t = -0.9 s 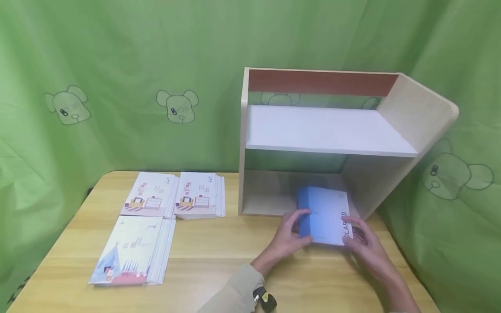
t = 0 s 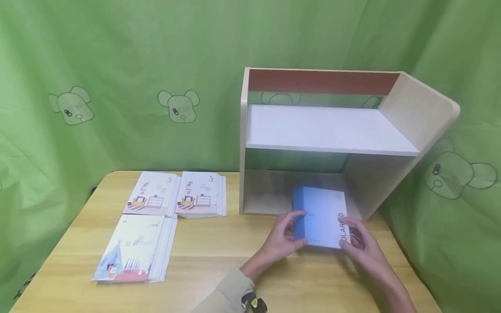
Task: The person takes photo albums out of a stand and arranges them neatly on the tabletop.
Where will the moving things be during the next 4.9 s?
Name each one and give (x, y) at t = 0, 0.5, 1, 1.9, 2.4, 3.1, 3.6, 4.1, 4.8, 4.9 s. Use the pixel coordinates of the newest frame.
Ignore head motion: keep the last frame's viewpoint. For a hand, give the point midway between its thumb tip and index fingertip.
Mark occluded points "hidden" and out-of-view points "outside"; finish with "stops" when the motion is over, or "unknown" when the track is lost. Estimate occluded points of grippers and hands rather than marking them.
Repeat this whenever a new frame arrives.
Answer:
stack of blue Polaroid photo albums: (321, 217) (318, 218) (311, 218) (298, 221) (289, 222) (277, 225) (268, 226) (257, 227) (240, 230) (237, 230)
left hand: (318, 226) (314, 227) (308, 228) (295, 231) (286, 232) (274, 236) (264, 238) (254, 240) (236, 242) (233, 242)
right hand: (349, 228) (346, 228) (339, 229) (326, 231) (318, 231) (305, 233) (296, 236) (285, 236) (268, 239) (265, 239)

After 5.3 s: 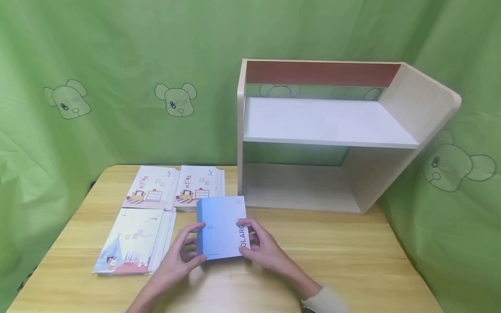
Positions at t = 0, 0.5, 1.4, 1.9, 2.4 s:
stack of blue Polaroid photo albums: (223, 228) (211, 233) (199, 235) stops
left hand: (218, 240) (206, 243) (193, 242) stops
right hand: (251, 236) (238, 241) (226, 245) stops

